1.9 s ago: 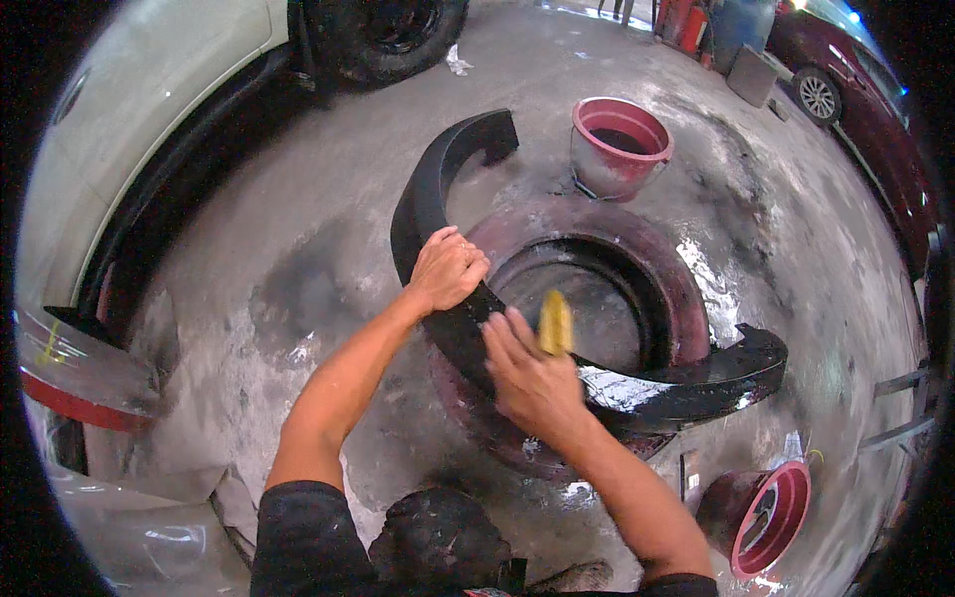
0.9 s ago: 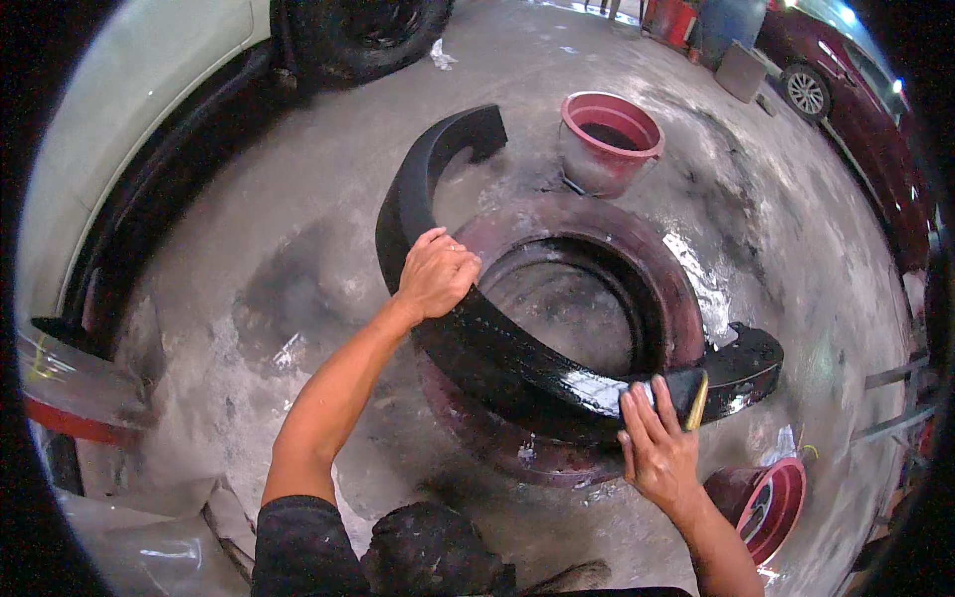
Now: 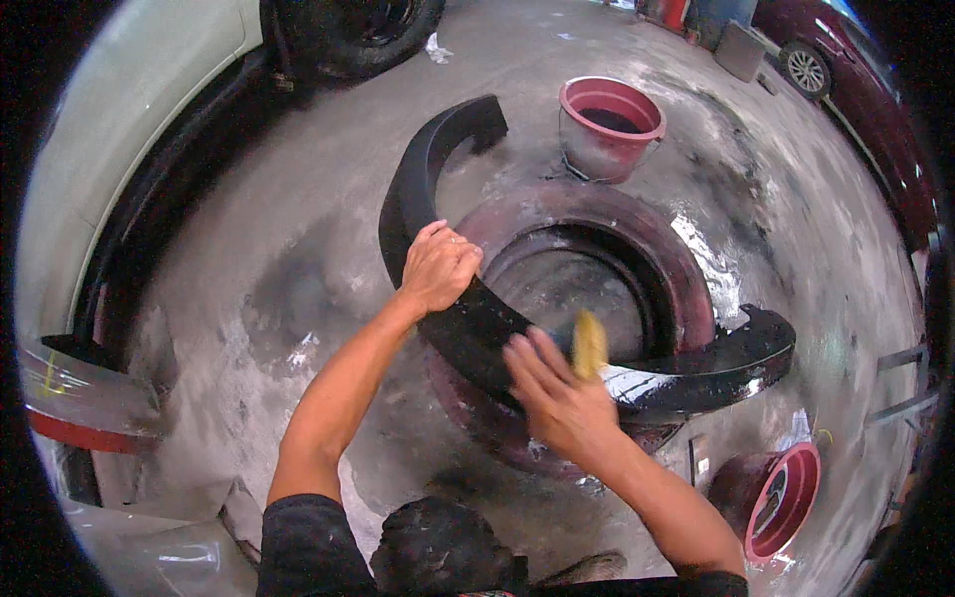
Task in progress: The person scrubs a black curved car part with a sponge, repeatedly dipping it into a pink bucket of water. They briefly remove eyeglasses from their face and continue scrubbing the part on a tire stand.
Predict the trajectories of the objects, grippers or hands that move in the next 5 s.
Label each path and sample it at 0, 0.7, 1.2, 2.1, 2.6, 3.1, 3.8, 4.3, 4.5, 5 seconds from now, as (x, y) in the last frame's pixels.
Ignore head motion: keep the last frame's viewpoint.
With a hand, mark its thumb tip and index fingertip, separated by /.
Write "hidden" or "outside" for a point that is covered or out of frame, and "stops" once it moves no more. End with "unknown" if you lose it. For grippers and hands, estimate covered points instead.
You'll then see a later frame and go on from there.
black curved fender flare: (489, 346) (485, 340) (532, 374) (541, 367) (531, 360) (526, 365) (508, 355) (502, 350) stops
folded gray and yellow sandpaper: (582, 348) (554, 327) (714, 411) (791, 388) (673, 386) (783, 392) (703, 376) (589, 314) (665, 360) (623, 367)
right hand: (527, 395)/(520, 355) (509, 366)/(507, 317) (653, 419)/(671, 379) (771, 367)/(783, 348) (615, 395)/(631, 356) (733, 403)/(743, 370) (646, 410)/(645, 372) (529, 357)/(533, 319) (599, 394)/(600, 358) (560, 400)/(561, 356)

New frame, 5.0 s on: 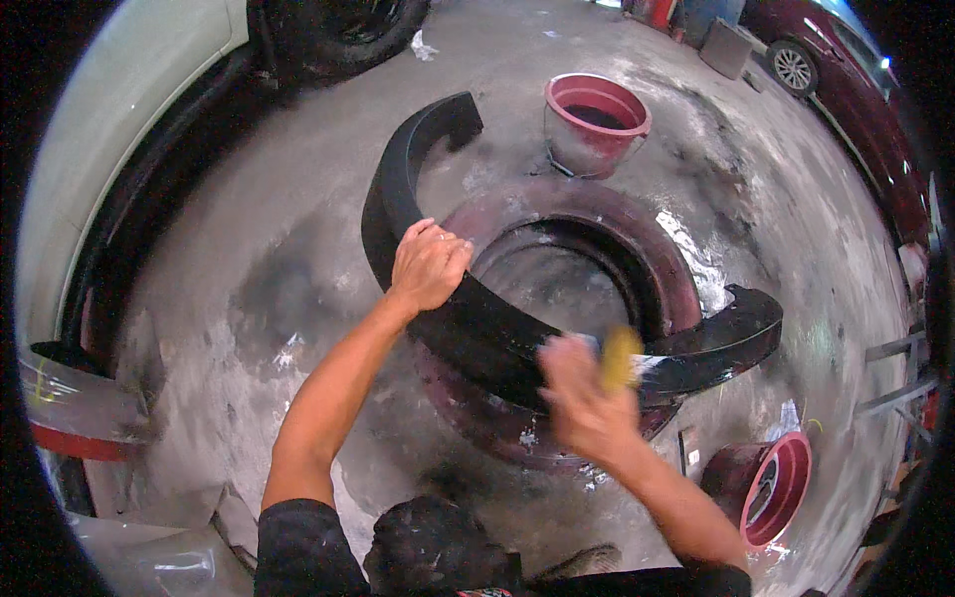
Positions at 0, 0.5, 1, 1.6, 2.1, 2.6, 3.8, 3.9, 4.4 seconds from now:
black curved fender flare: (492, 346) (560, 364) (533, 362) (644, 422) (684, 434) stops
folded gray and yellow sandpaper: (613, 360) (517, 335) (763, 378) (769, 410) (698, 476) (692, 475) (711, 478) (712, 479) (698, 486)
left hand: (465, 246)/(461, 263) (470, 253)/(466, 263) (471, 254)/(463, 267) (683, 366)/(701, 325) (728, 396)/(744, 375) (727, 422)/(734, 410) (693, 506)/(705, 474) (696, 507)/(708, 473) (699, 493)/(694, 486)
right hand: (551, 394)/(552, 350) (478, 376)/(480, 332) (712, 372)/(732, 343) (746, 399)/(755, 380) (679, 479)/(686, 466) (702, 478)/(694, 466) (700, 499)/(702, 478) (701, 501)/(703, 480) (711, 491)/(719, 472)

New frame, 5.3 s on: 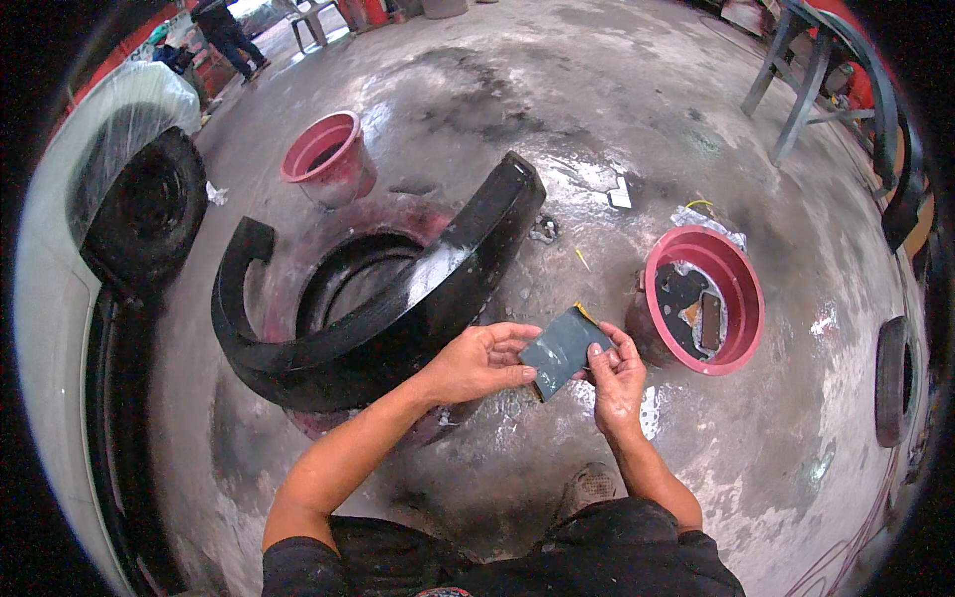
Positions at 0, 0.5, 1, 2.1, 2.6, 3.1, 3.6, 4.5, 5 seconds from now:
folded gray and yellow sandpaper: (564, 351) (545, 347) (556, 340) (565, 344) (559, 347) (552, 334) (570, 352) (557, 358) (565, 360)
left hand: (531, 376)/(539, 334) (544, 389)/(554, 355) (560, 397)/(553, 368) (555, 383)/(545, 365) (550, 385)/(549, 366) (525, 354)/(527, 336) (520, 359)/(523, 325) (531, 351)/(510, 304) (524, 361)/(531, 321)
right hand: (589, 347)/(598, 324) (565, 358)/(553, 355) (558, 364)/(556, 375) (552, 365)/(564, 368) (558, 363)/(563, 362) (583, 369)/(598, 320) (573, 364)/(575, 338) (567, 387)/(560, 366) (577, 377)/(571, 357)

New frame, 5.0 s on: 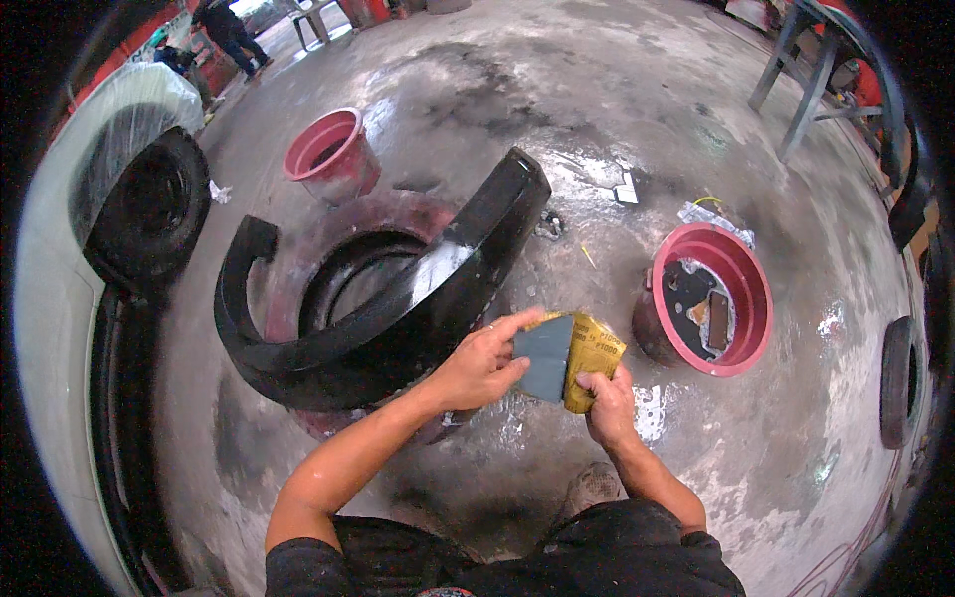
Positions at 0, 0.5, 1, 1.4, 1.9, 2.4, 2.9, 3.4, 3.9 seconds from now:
folded gray and yellow sandpaper: (567, 360) (535, 382) (539, 330) (633, 318) (522, 353) (510, 344) (553, 350) (559, 332) (475, 279)
left hand: (524, 360)/(532, 320) (535, 366)/(523, 364) (504, 316)/(496, 288) (503, 316)/(498, 279) (508, 333)/(513, 329) (493, 320)/(507, 330) (536, 343)/(546, 346) (521, 330)/(539, 324) (432, 276)/(444, 264)
right hand: (579, 376)/(574, 356) (555, 383)/(542, 367) (603, 355)/(599, 331) (650, 342)/(656, 299) (509, 405)/(526, 347) (537, 388)/(527, 360) (569, 366)/(567, 349) (565, 366)/(567, 307) unknown

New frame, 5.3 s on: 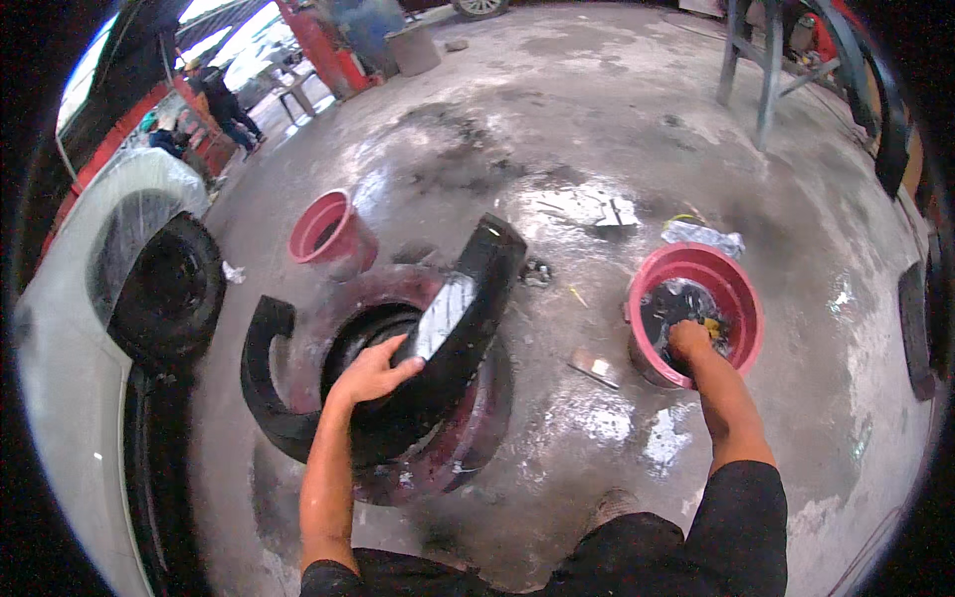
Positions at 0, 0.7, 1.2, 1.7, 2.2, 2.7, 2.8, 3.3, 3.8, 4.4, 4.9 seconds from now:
black curved fender flare: (395, 406) (406, 406) (406, 401) (403, 415) (401, 416) (415, 390) (428, 377) (442, 362) (438, 360) (442, 357) (433, 360)
folded gray and yellow sandpaper: (710, 330) (625, 365) (621, 375) (655, 358) (620, 329) (584, 301) (552, 302) (523, 308) (516, 327) (530, 291) (511, 312)
left hand: (418, 362)/(407, 339) (421, 365)/(408, 346) (417, 366)/(403, 348) (417, 406)/(401, 338) (411, 401)/(408, 348) (431, 338)/(419, 328) (454, 305)/(441, 296) (463, 283)/(457, 276) (462, 280)/(452, 270) stops
right hand: (672, 343)/(673, 340) (606, 383)/(601, 362) (602, 393)/(600, 370) (626, 367)/(620, 361) (666, 367)/(667, 364) (562, 315)/(562, 285) (526, 303)/(529, 277) (495, 302)/(507, 284) (484, 318)/(501, 298) (485, 301)/(501, 276) (470, 319)/(483, 288)

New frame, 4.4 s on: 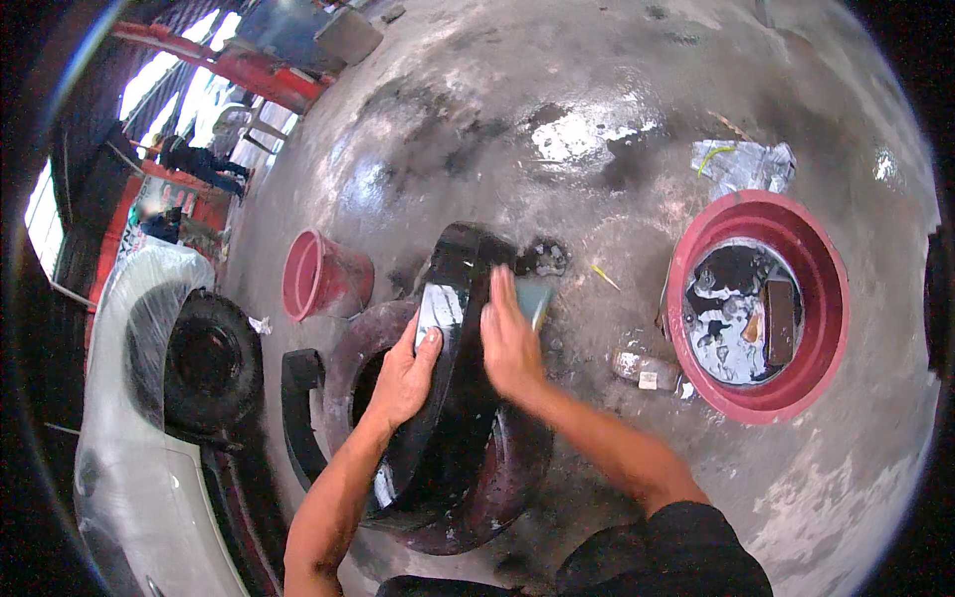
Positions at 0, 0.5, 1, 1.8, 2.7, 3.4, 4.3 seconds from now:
folded gray and yellow sandpaper: (531, 306) (509, 351) (518, 300) (529, 284) (543, 285) (529, 259) (524, 276)
right hand: (475, 340)/(488, 298) (458, 377)/(464, 332) (467, 348)/(469, 307) (486, 300)/(493, 266) (499, 279)/(511, 253) (482, 272)/(486, 243) (479, 275)/(489, 246)

